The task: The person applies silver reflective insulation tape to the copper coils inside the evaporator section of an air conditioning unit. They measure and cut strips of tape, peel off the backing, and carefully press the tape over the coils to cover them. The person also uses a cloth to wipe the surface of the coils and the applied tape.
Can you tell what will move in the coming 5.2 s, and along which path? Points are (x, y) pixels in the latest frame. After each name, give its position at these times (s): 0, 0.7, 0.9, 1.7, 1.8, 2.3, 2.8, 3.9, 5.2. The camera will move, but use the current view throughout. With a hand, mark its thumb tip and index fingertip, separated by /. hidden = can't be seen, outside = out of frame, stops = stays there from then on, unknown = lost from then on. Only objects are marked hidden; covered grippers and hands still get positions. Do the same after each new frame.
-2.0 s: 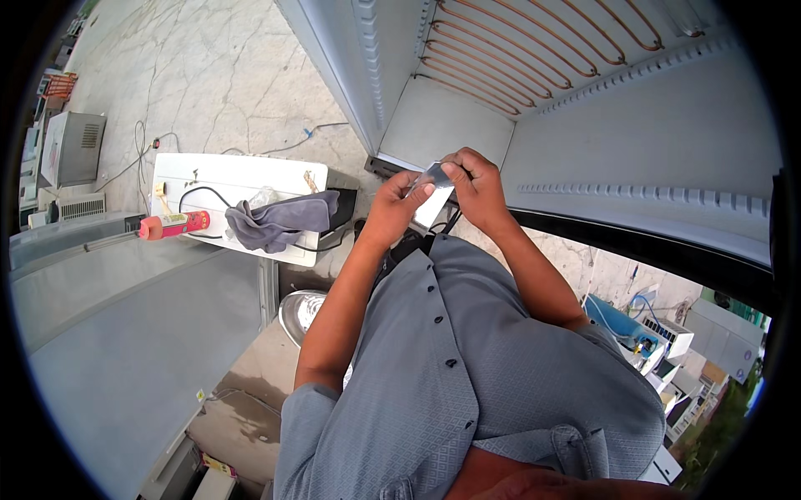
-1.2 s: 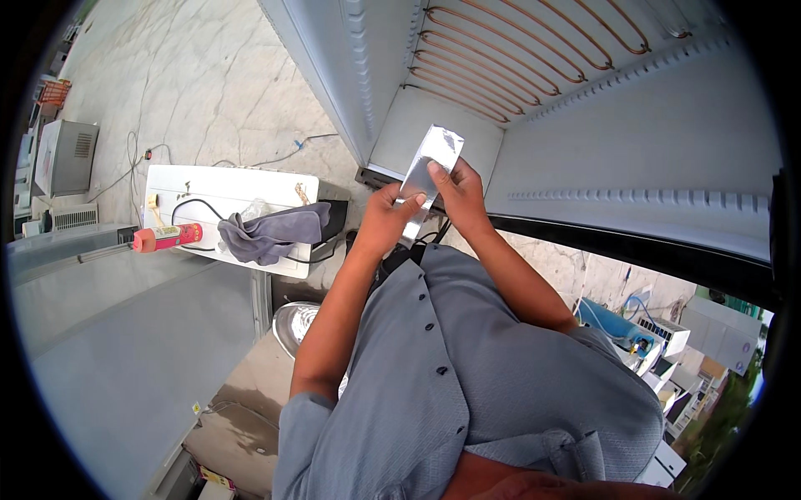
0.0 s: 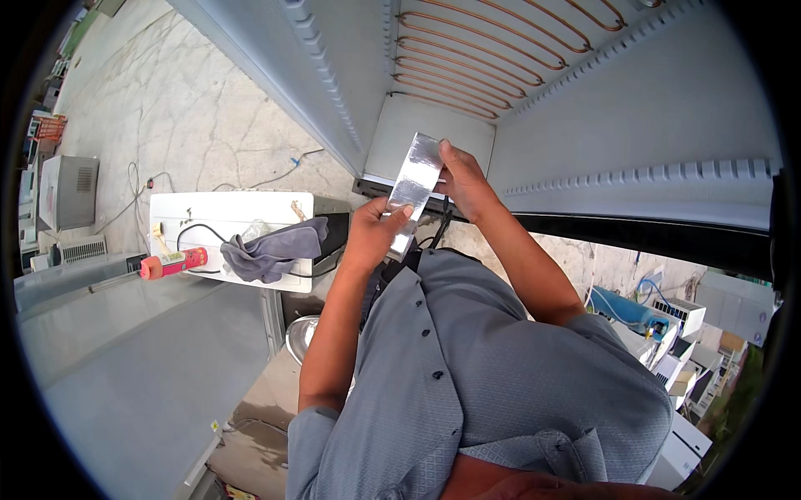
roll of silver foil tape: (404, 227) (410, 248) (408, 245) (406, 244) (405, 243) (397, 240) (387, 217) (393, 212) (405, 251)
left hand: (408, 209)/(410, 208) (414, 215)/(418, 220) (407, 209)/(413, 213) (398, 204)/(406, 213) (397, 203)/(406, 213) (390, 205)/(397, 211) (383, 202)/(385, 214) (388, 208)/(386, 201) (404, 220)/(411, 221)
right hand: (445, 139)/(421, 153) (454, 95)/(444, 111) (410, 158)/(408, 178) (430, 116)/(411, 129) (430, 113)/(412, 126) (420, 134)/(407, 148) (392, 217)/(394, 191) (398, 205)/(398, 193) (423, 89)/(403, 103)

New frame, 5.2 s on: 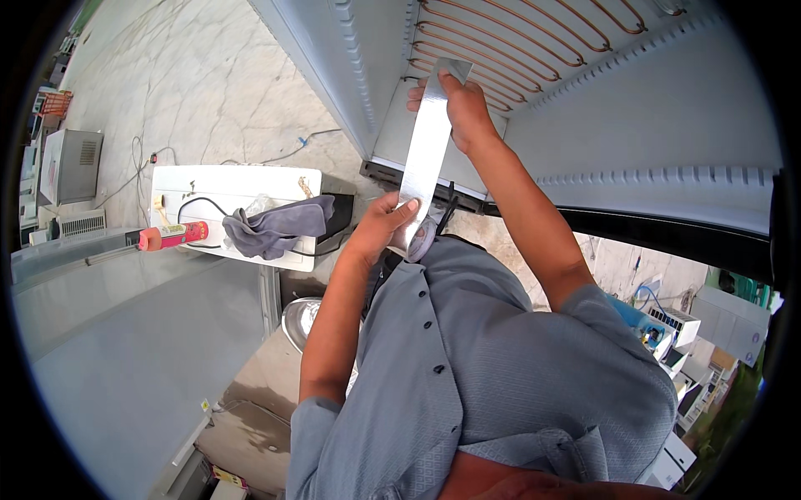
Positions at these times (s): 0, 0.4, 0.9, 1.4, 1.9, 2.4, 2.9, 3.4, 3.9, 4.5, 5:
roll of silver foil tape: (414, 232) (413, 228) (413, 236) (412, 241) (417, 180) (415, 178) (406, 206) (390, 196) (391, 210) (395, 198) (396, 207)
left hand: (416, 200)/(422, 203) (409, 192)/(416, 200) (410, 193)/(416, 204) (407, 206)/(414, 211) (411, 194)/(399, 148) (408, 186)/(413, 168) (394, 181)/(406, 182) (372, 164)/(389, 168) (374, 171)/(387, 181) (390, 177)/(385, 155) (394, 185)/(398, 178)
right hand: (443, 71)/(422, 84) (417, 133)/(396, 147) (452, 73)/(425, 83) (469, 64)/(442, 70) (470, 1)/(420, 9) outside (467, 36)/(438, 42) (416, 169)/(415, 144) (399, 189)/(393, 178) (414, 168)/(404, 160) (408, 167)/(397, 161)

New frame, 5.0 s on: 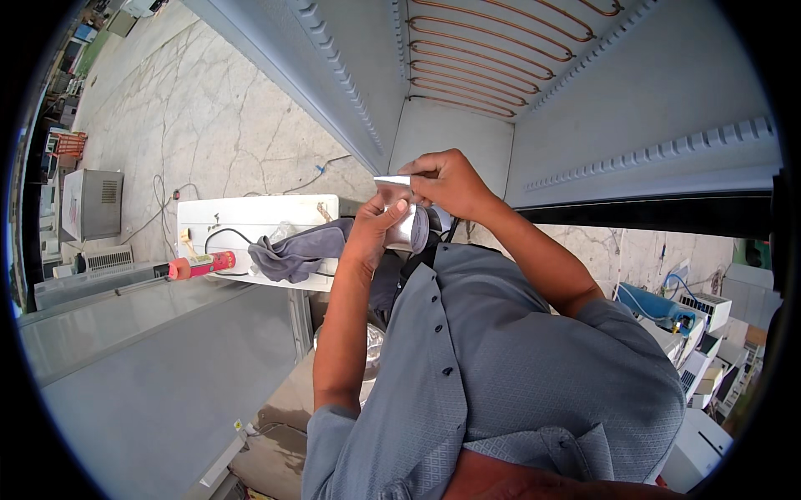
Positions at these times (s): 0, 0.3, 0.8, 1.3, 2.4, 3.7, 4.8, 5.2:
roll of silver foil tape: (407, 221) (406, 219) (416, 227) (422, 241) (411, 253) (376, 246) (379, 235) (386, 242)
left hand: (403, 201)/(406, 194) (399, 197)/(404, 195) (412, 201)/(418, 200) (415, 208)/(423, 210) (411, 215)/(420, 224) (373, 231)/(377, 236) (380, 226)/(385, 230) (382, 236)/(386, 233)
right hand: (412, 183)/(402, 178) (413, 174)/(403, 166) (397, 154)/(380, 164) (417, 58)/(391, 69) outside (386, 234)/(398, 244) (386, 240)/(373, 216) (386, 230)/(381, 219)

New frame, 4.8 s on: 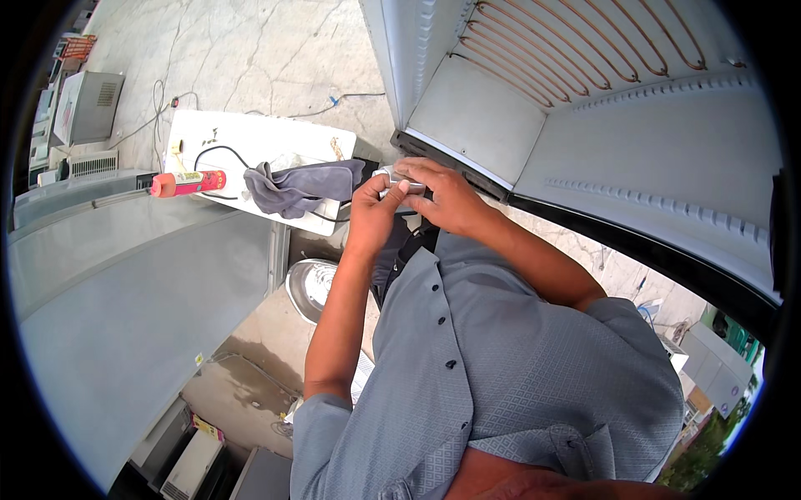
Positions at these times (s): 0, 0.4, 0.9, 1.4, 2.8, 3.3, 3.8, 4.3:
roll of silver foil tape: (403, 191) (408, 201) (407, 210) (417, 213) (410, 213) (387, 227) (391, 201) (395, 199)
small flat metal blade: hidden (416, 183) (437, 148) (462, 109) hidden hidden hidden hidden
left hand: (406, 182)/(410, 188) (406, 193)/(409, 191) (416, 197)/(407, 174) (423, 193)/(428, 188) (415, 183)/(419, 190) (404, 209)/(400, 217) (400, 170)/(400, 181) (395, 171)/(400, 174)
right hand: (409, 199)/(401, 169) (413, 189)/(409, 175) (412, 190)/(407, 179) (436, 108)/(440, 119) (462, 156)/(468, 151) (416, 234)/(393, 195) (419, 190)/(409, 172) (416, 168)/(422, 167)

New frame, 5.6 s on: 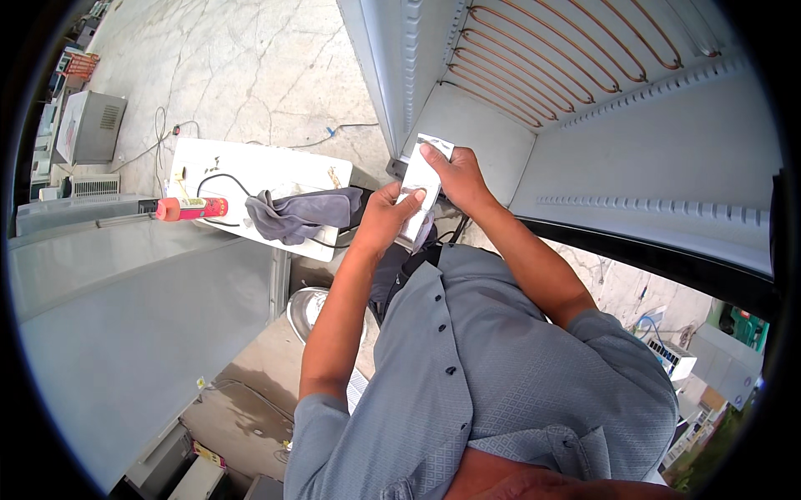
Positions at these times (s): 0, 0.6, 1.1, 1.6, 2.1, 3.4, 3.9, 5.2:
roll of silver foil tape: (416, 219) (404, 252) (404, 244) (390, 236) (383, 241) (386, 224) (383, 231) (379, 279)
small flat metal blade: hidden hidden hidden hidden hidden (406, 176) (398, 172) (368, 229)
left hand: (422, 193)/(425, 194) (413, 217)/(417, 222) (411, 211)/(415, 217) (406, 209)/(403, 218) (385, 194)/(389, 211) (376, 197)/(387, 199) (374, 205)/(379, 207) (362, 248)/(369, 256)
right hand: (423, 148)/(423, 163) (521, 34)/(516, 43) (542, 60)/(511, 67) (415, 237)/(398, 184) (400, 231)/(387, 196) (397, 178)/(391, 169) (395, 181)/(387, 175) (352, 232)/(373, 233)

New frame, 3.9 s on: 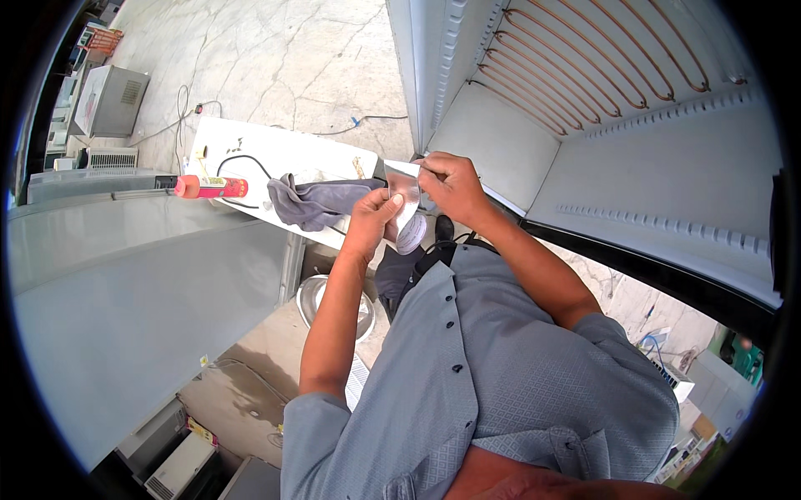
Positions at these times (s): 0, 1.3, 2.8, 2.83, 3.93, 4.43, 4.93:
roll of silver foil tape: (405, 225) (397, 273) (319, 205) (322, 203) (349, 194) (365, 184) (385, 184)
small flat metal blade: (425, 167) (391, 222) (365, 125) (368, 126) (377, 132) (394, 125) (427, 131)
left hand: (399, 199)/(403, 201) (383, 240)/(388, 248) (295, 162)/(305, 178) (299, 157)/(310, 172) (331, 138)/(344, 151) (355, 127)/(363, 145) (382, 137)/(386, 153)
right hand: (422, 176)/(415, 169) (375, 224)/(395, 226) (384, 133)/(388, 142) (390, 131)/(394, 142) (400, 135)/(397, 146) (411, 131)/(407, 140) (434, 125)/(425, 134)

